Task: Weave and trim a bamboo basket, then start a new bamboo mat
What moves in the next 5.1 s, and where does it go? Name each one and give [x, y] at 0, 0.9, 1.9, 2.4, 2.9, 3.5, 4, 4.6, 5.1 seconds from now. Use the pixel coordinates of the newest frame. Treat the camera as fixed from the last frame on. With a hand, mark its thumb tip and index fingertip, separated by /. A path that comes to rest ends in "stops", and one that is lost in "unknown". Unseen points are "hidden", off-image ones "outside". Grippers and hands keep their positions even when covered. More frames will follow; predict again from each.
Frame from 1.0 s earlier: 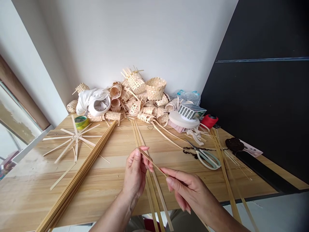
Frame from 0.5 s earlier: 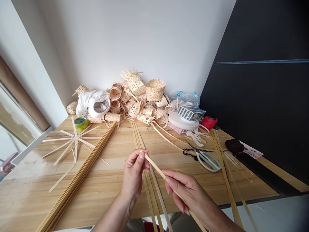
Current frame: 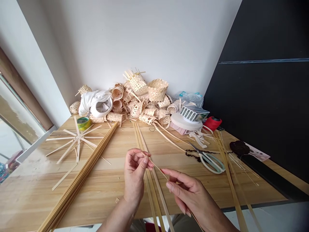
thin bamboo strip: [180, 197] [182, 191] [180, 195] [163, 182] [176, 173] [161, 163] [157, 165] [157, 172] [157, 176]
left hand: [148, 157]/[142, 153] [151, 167]/[149, 153] [144, 152]/[146, 150] [129, 140]/[131, 144] [148, 139]/[147, 140] [148, 156]/[146, 146] stops
right hand: [165, 180]/[158, 170] [171, 172]/[162, 168] [168, 177]/[158, 170] [179, 203]/[171, 203] [188, 192]/[177, 176] [162, 166]/[158, 158] [161, 169]/[154, 162] [158, 168]/[153, 166] [158, 171]/[153, 168]

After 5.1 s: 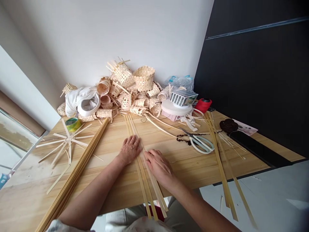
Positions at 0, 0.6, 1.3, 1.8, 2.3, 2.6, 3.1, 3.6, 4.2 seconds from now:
thin bamboo strip: [149, 165] [145, 161] [144, 161] [142, 158] [141, 157] [142, 157] [142, 155] [141, 156] [141, 158]
left hand: [141, 149]/[139, 139] [142, 148]/[141, 139] [148, 160]/[143, 146] [145, 161]/[144, 149] [151, 175]/[149, 155] outside/[163, 193] [169, 226]/[162, 188] [169, 222]/[164, 191] [169, 224]/[164, 191]
right hand: [149, 160]/[144, 158] [146, 164]/[142, 158] [147, 164]/[141, 161] [147, 163]/[141, 160] [148, 165]/[141, 157] [153, 160]/[145, 153] [153, 161]/[146, 154] [153, 163]/[143, 158] [142, 160]/[135, 153]

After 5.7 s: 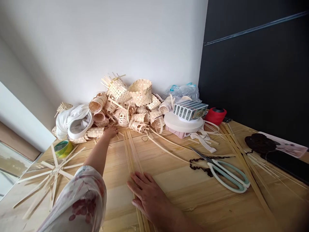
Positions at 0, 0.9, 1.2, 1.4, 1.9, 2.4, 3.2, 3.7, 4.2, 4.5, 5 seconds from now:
right hand: [132, 201]/[127, 185] [131, 200]/[126, 185] [132, 208]/[127, 189] [132, 215]/[128, 190] [132, 215]/[128, 191] [132, 216]/[129, 190] [132, 214]/[129, 190] [145, 223]/[139, 197] stops

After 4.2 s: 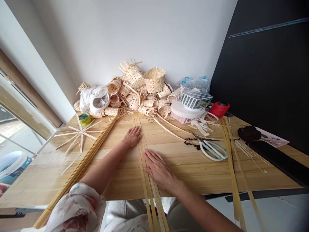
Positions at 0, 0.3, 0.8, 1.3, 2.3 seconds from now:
bundle of long bamboo strips: [87, 160] [87, 160] [87, 160] [87, 160] [80, 166]
left hand: [141, 136]/[141, 129] [141, 135]/[141, 129] [143, 135]/[141, 129] [139, 136]/[139, 128] [47, 227]/[50, 213]
right hand: [144, 167]/[143, 154] [144, 167]/[143, 154] [144, 167]/[142, 154] [147, 165]/[144, 153] [70, 203]/[71, 208]

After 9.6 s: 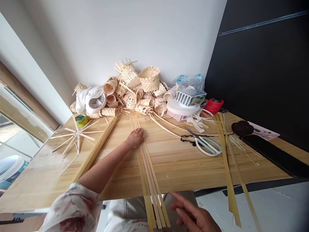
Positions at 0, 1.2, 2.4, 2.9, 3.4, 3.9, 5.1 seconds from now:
bundle of long bamboo strips: [91, 156] [91, 156] [91, 156] [91, 156] [91, 156] [86, 165] [81, 166]
left hand: [144, 137]/[144, 132] [135, 165]/[142, 160] [133, 173]/[138, 167] [131, 173]/[138, 168] [39, 220]/[42, 216] [53, 231]/[57, 215] [47, 225]/[45, 215]
right hand: [176, 205]/[167, 192] [157, 152]/[148, 150] [146, 152]/[142, 156] [144, 153]/[140, 157] [113, 170]/[107, 174] [72, 193]/[71, 197] [67, 190]/[69, 193]

